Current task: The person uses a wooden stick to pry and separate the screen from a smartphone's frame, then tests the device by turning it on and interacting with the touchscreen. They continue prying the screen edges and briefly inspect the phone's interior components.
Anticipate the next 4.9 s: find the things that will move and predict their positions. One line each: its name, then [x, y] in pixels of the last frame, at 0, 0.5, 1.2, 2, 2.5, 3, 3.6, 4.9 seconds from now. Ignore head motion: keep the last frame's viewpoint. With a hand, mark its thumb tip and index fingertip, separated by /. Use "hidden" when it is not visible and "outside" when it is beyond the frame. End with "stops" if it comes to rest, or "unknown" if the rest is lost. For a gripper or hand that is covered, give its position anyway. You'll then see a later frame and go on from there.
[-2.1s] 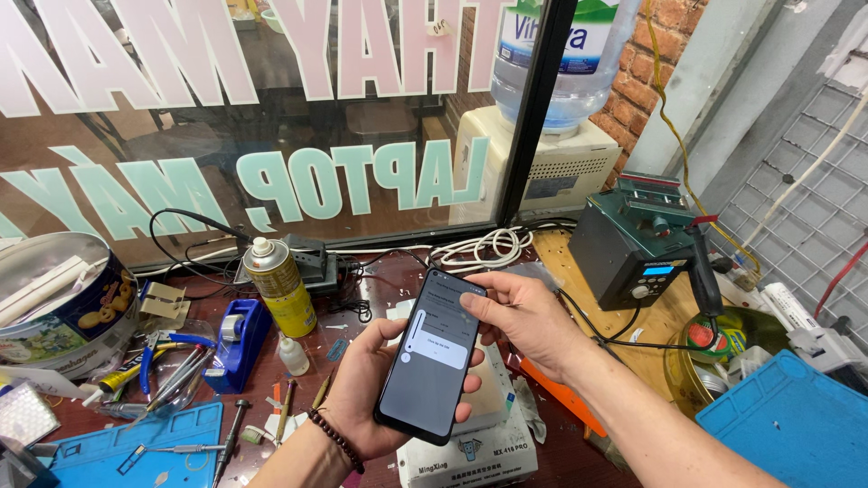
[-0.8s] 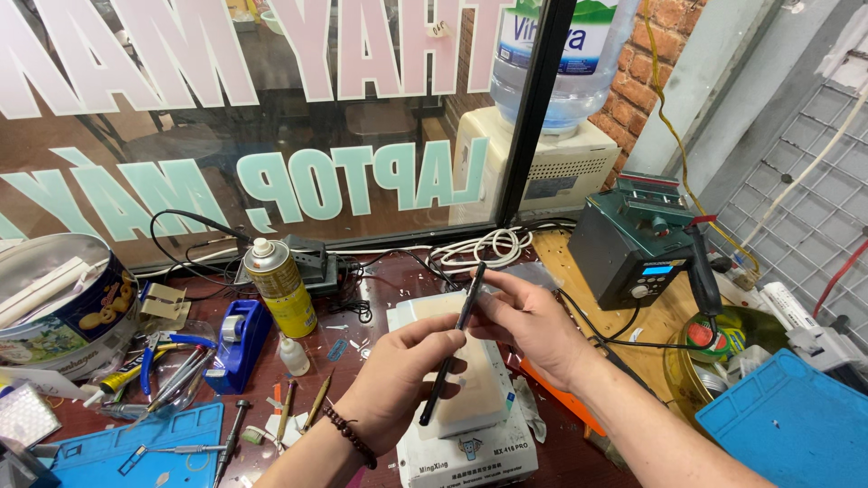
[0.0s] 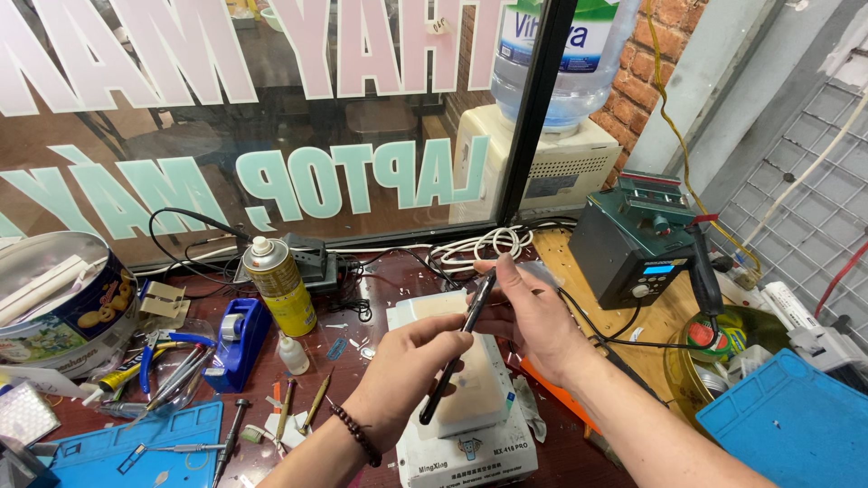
black smartphone: [457, 347] [446, 349] [435, 357] [437, 359] [435, 356] [357, 384] [202, 389] [235, 380]
left hand: [463, 338]/[469, 326] [432, 311]/[473, 338] [409, 319]/[469, 336] [409, 311]/[473, 337] [432, 339]/[475, 352] [322, 337]/[392, 343] [182, 356]/[216, 376] [223, 350]/[253, 367]
right hand: [509, 258]/[473, 273] [476, 277]/[472, 287] [464, 287]/[462, 286] [465, 285]/[459, 287] [470, 271]/[461, 297] [419, 267]/[392, 297] [317, 370]/[312, 363] [301, 385]/[296, 395]

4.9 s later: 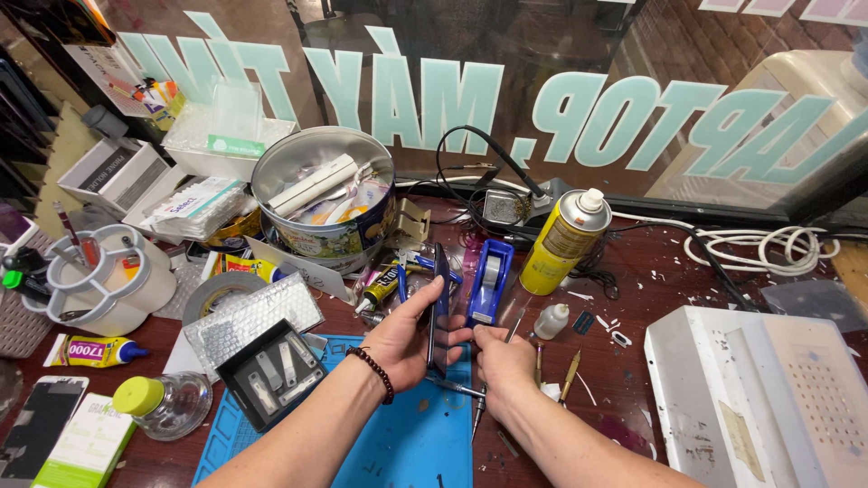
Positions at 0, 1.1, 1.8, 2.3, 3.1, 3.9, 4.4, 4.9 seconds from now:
black smartphone: [439, 309] [495, 349] [517, 356] [516, 363] [509, 358] [402, 314] [419, 303] [409, 306]
flat metal pry tool: [511, 333] [533, 276] [551, 295] [545, 291] [541, 287] [507, 293] [510, 300] [513, 314]
left hand: [436, 278]/[453, 301] [503, 334]/[501, 365] [522, 338]/[522, 367] [523, 349]/[525, 376] [513, 342]/[517, 369] [389, 276]/[422, 303] [397, 265]/[445, 282] [390, 266]/[437, 279]
right hand: [477, 325]/[470, 333] [535, 312]/[538, 324] [553, 336]/[557, 339] [550, 328]/[561, 337] [542, 337]/[522, 303] [482, 293]/[478, 302] [487, 299]/[478, 305] [483, 314]/[477, 318]

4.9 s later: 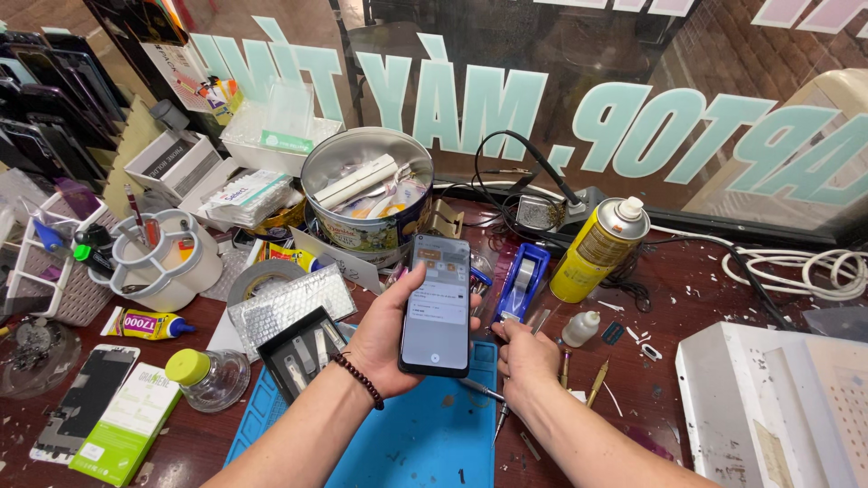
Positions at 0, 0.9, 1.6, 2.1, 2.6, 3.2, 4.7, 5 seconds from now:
black smartphone: [437, 305] [457, 296] [552, 311] [608, 320] [640, 334] [758, 367] [692, 369] [693, 367]
flat metal pry tool: [537, 324] [520, 329] [669, 278] [727, 294] [749, 316] [853, 366] outside outside
left hand: [421, 264]/[466, 281] [448, 278]/[478, 292] [546, 285]/[576, 307] [607, 293]/[634, 312] [653, 313]/[672, 329] [727, 378]/[711, 341] [669, 300]/[642, 312] [671, 299]/[645, 312]
right hand: [507, 321]/[501, 325] [506, 341]/[507, 347] [625, 282]/[605, 278] [682, 293]/[661, 293] [708, 314]/[707, 312] [801, 377]/[804, 363] outside/[827, 377] [865, 396]/[823, 380]

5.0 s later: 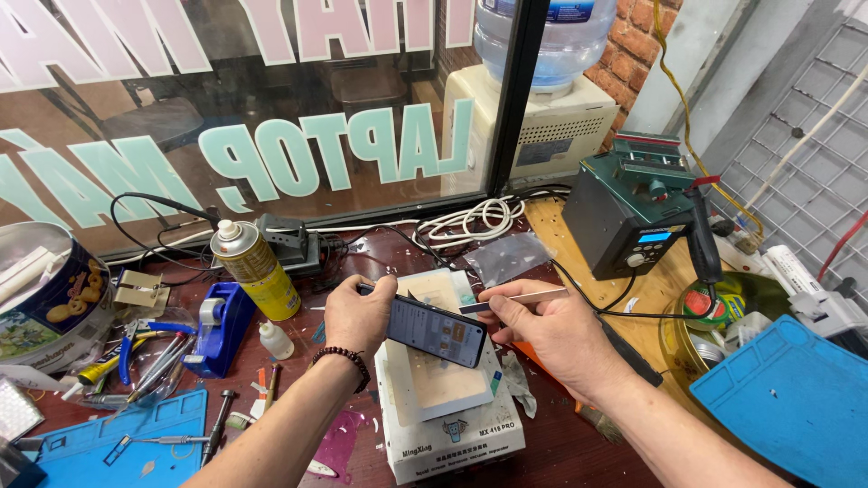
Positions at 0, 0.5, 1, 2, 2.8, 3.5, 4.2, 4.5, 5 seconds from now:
flat metal pry tool: [515, 301] [545, 292] [534, 301] [545, 288] [516, 293] [493, 317] [508, 299] [512, 283] [457, 270]
right hand: [494, 302]/[481, 300] [533, 302]/[535, 297] [521, 299]/[506, 286] [537, 276]/[510, 278] [487, 303]/[481, 307] [471, 319]/[467, 309] [480, 308]/[473, 303] [485, 291]/[482, 286] [428, 282]/[427, 284]

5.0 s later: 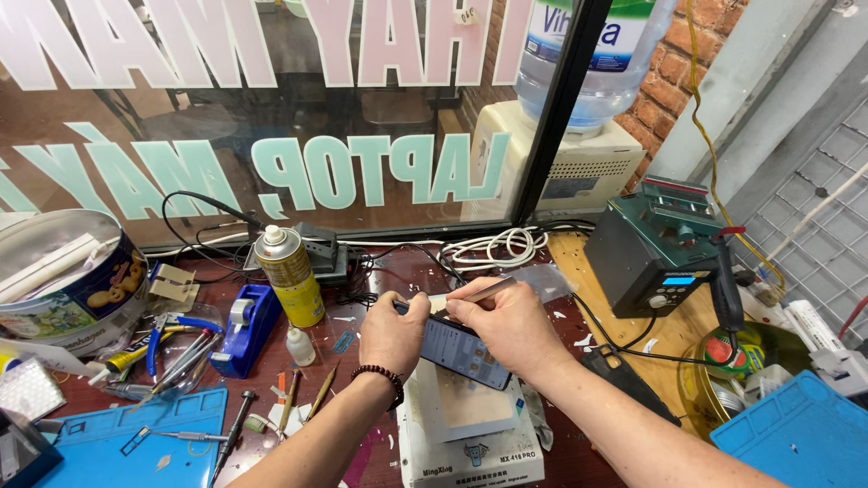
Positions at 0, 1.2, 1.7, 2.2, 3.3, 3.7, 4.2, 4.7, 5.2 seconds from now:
black smartphone: [456, 348] [446, 347] [453, 343] [456, 308] [494, 349] [465, 350] [472, 348] [495, 347] [479, 360]
flat metal pry tool: [480, 294] [455, 320] [452, 302] [513, 254] [503, 274] [542, 285] [548, 284] [487, 310] [510, 323]
left hand: [421, 296]/[409, 317] [420, 286]/[421, 316] [429, 312]/[425, 312] [428, 268]/[439, 267] [477, 285]/[476, 294] [484, 314]/[460, 303] [480, 279]/[451, 273] [436, 269]/[450, 267] [439, 302]/[457, 284]
right hand: [451, 304]/[449, 305] [453, 321]/[447, 312] [441, 294]/[438, 293] [469, 256]/[464, 258] [488, 272]/[491, 271] [509, 288]/[505, 292] [521, 278]/[521, 289] [471, 325]/[452, 347] [479, 333]/[477, 337]

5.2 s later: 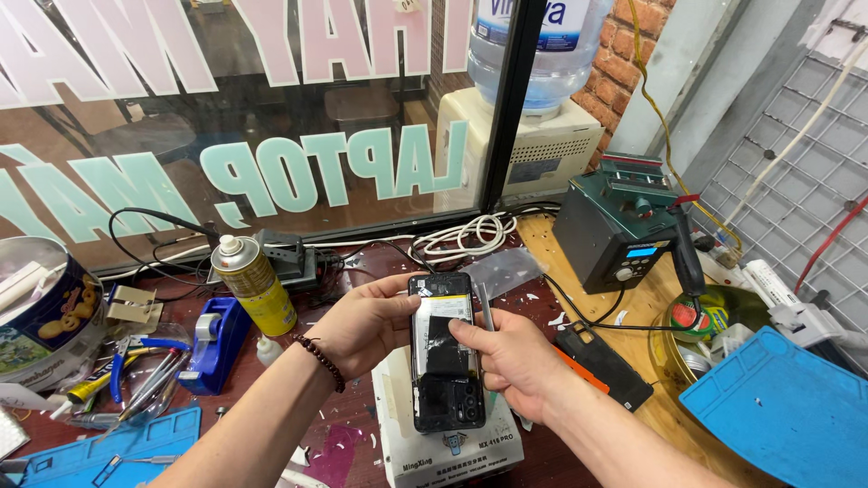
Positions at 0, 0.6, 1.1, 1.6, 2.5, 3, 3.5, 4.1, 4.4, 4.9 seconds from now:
flat metal pry tool: [486, 310] [489, 311] [465, 301] [466, 273] [470, 285] [482, 291] [505, 280] [463, 254] [457, 253] [451, 259]
pointed wooden stick: [311, 392] [311, 392] [311, 392] [311, 392] [311, 392] [311, 392] [294, 362] [404, 272] [434, 280] [425, 287]
small red-capped screwdriver: [267, 402] [267, 402] [267, 402] [270, 397] [273, 391] [291, 391] [281, 397] [268, 406] [261, 411] [261, 411]
left hand: [414, 296]/[430, 277] [416, 298]/[434, 281] [410, 313]/[404, 309] [330, 359]/[327, 361] [277, 406]/[274, 397] [292, 395]/[288, 390] [302, 369]/[293, 375] [402, 282]/[409, 279] [409, 316]/[400, 294] [415, 321]/[406, 296]
right hand: [456, 323]/[455, 328] [460, 323]/[460, 332] [446, 322]/[460, 327] [469, 280]/[463, 284] [453, 290]/[455, 301] [462, 299]/[466, 322] [483, 284]/[468, 299] [428, 266]/[431, 274] [438, 260]/[451, 264] [432, 265]/[446, 272]

